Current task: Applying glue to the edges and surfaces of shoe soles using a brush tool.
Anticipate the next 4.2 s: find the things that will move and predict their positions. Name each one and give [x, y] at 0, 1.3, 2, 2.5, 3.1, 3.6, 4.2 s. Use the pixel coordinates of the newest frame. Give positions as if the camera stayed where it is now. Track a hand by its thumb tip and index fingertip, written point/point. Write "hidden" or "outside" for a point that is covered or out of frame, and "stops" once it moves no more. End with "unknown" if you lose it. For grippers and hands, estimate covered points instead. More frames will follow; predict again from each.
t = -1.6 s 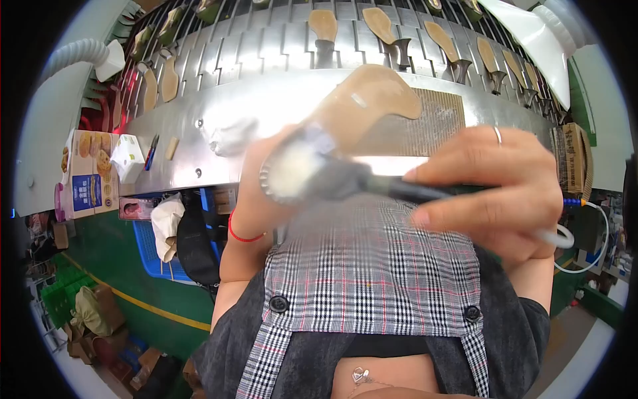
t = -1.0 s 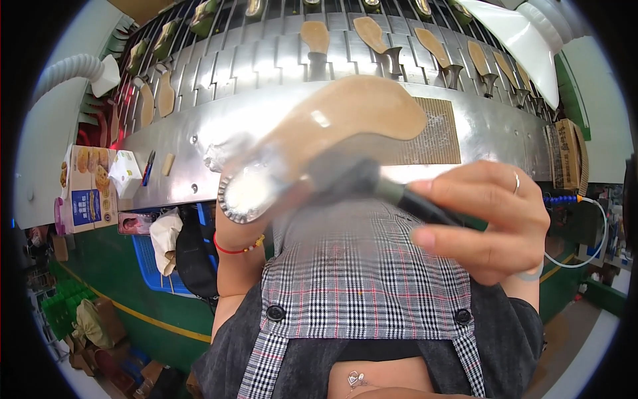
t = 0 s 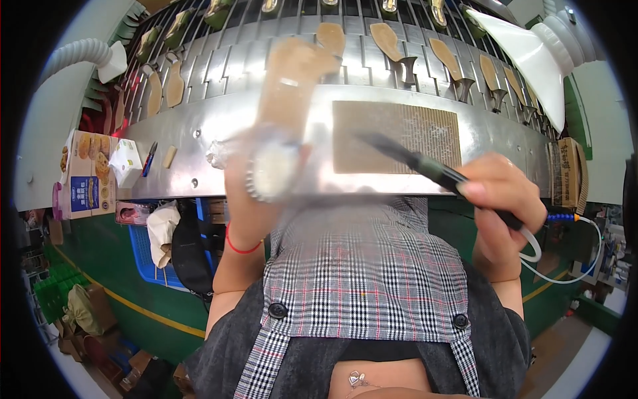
black glue brush with feed tube: [439, 174] [369, 193] [384, 177] [415, 130] [401, 125] [417, 125] [369, 120]
tan high-heeled shoe sole: [285, 108] [209, 136] [238, 97] [281, 60] [273, 40] stops
tan high-heeled shoe sole: [174, 84] [174, 84] [174, 84] [174, 84] [174, 84] [187, 81] [200, 105]
left hand: [297, 157]/[279, 130] [328, 155]/[314, 132] [323, 156]/[323, 140] [331, 155]/[321, 122] [272, 82]/[269, 76] [198, 92]/[192, 95] [248, 99]/[281, 72]
right hand: [458, 212]/[452, 184] [378, 213]/[386, 190] [428, 198]/[413, 170] [468, 128]/[433, 119] [452, 121]/[424, 118] [464, 123]/[438, 116] [415, 110]/[384, 110]

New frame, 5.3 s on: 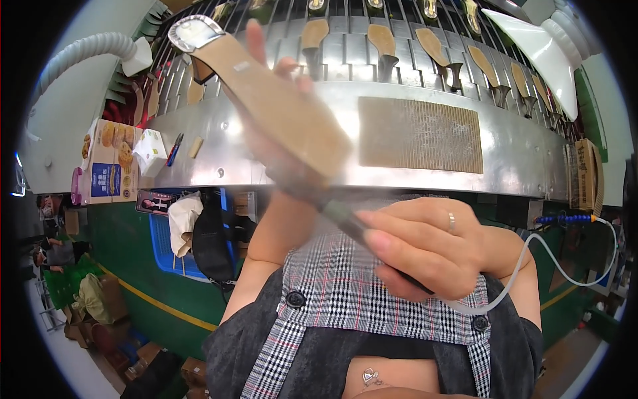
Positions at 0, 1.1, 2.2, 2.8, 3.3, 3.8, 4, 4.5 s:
black glue brush with feed tube: [351, 225] [345, 182] [377, 219] [399, 184] [411, 167] [415, 149] [417, 150] [434, 129]
tan high-heeled shoe sole: [277, 108] [270, 111] [294, 136] [302, 138] [309, 139] [319, 139] stops
left hand: [225, 92]/[228, 43] [236, 80]/[283, 45] [260, 80]/[342, 74] unknown
right hand: [380, 238]/[379, 218] [374, 208]/[364, 192] [422, 243]/[410, 232] [453, 190]/[435, 181] [461, 180]/[440, 167] [452, 179]/[437, 157] [455, 168]/[442, 149] [467, 158]/[456, 134]

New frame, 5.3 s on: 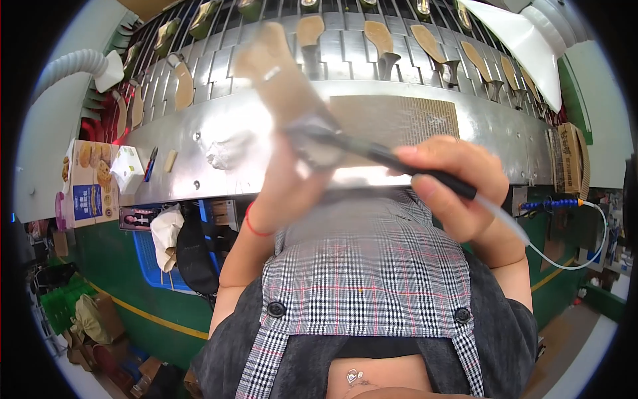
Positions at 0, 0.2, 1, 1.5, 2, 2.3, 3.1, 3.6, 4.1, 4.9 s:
black glue brush with feed tube: [384, 157] [374, 205] [384, 221] [402, 214] [426, 153] [450, 111] [412, 94] [377, 84] [289, 155] [282, 240]
tan high-heeled shoe sole: [284, 90] [277, 82] [321, 130] [315, 135] [304, 136] [289, 88] [261, 40] stops
tan high-heeled shoe sole: [183, 84] [183, 84] [183, 84] [183, 84] [183, 84] [183, 84] [193, 93] [221, 95] [256, 102] [239, 129]
left hand: [334, 164]/[313, 103] [334, 151]/[301, 113] [313, 183]/[299, 142] [308, 196]/[297, 140] [288, 203]/[269, 142] [289, 134]/[277, 103] [195, 96]/[181, 99] [198, 85]/[222, 54] [232, 99]/[238, 66] [192, 106]/[220, 66]
right hand: [410, 182]/[401, 155] [402, 227]/[388, 208] [418, 238]/[412, 229] [434, 230]/[426, 225] [462, 199]/[454, 178] [493, 153]/[473, 120] [436, 98]/[423, 87] [423, 80]/[396, 78] [316, 174]/[305, 147] [317, 243]/[299, 230]

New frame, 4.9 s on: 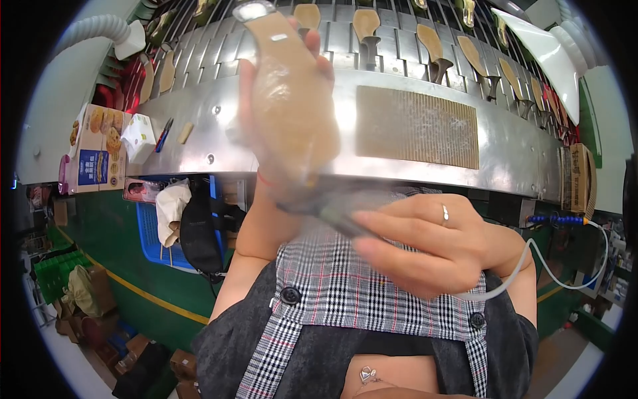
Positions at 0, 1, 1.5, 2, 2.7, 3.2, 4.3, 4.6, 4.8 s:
black glue brush with feed tube: [349, 225] [382, 214] [405, 177] [362, 218] [389, 139] [411, 120] [439, 96] [400, 126] [399, 145]
tan high-heeled shoe sole: [289, 100] [300, 130] [297, 138] [304, 129] [298, 136] [297, 141] [273, 119] [289, 70] [278, 54]
left hand: [241, 64]/[282, 27] [265, 68]/[330, 67] [239, 84]/[324, 78] [251, 74]/[333, 67] [238, 77]/[333, 71] [228, 81]/[325, 76] [254, 129]/[291, 92] [337, 141]/[323, 89] [336, 130]/[317, 92]
right hand: [384, 232]/[377, 216] [424, 226]/[409, 225] [457, 209]/[441, 191] [403, 234]/[389, 235] [436, 191]/[424, 175] [470, 164]/[451, 146] [479, 113]/[460, 96] [430, 153]/[416, 130] [433, 175]/[419, 147]

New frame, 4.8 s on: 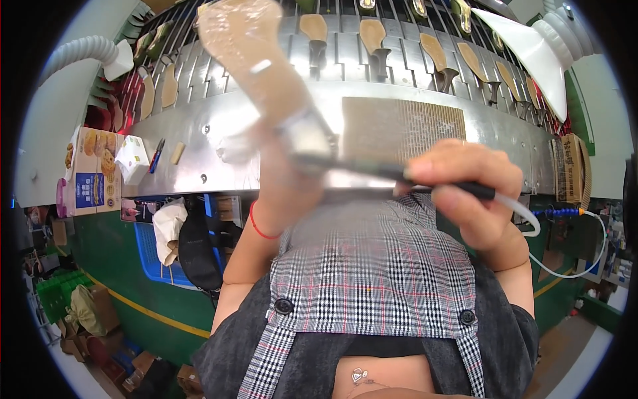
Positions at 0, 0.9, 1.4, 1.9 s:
black glue brush with feed tube: [389, 172] [401, 213] [412, 200] [441, 122]
tan high-heeled shoe sole: [264, 75] [336, 124] [328, 119] [327, 118]
left hand: [327, 150]/[304, 114] [323, 188]/[301, 138] [304, 186]/[300, 137] [315, 173]/[310, 146]
right hand: [425, 200]/[409, 173] [428, 238]/[423, 223] [442, 226]/[433, 221] [460, 140]/[450, 122]

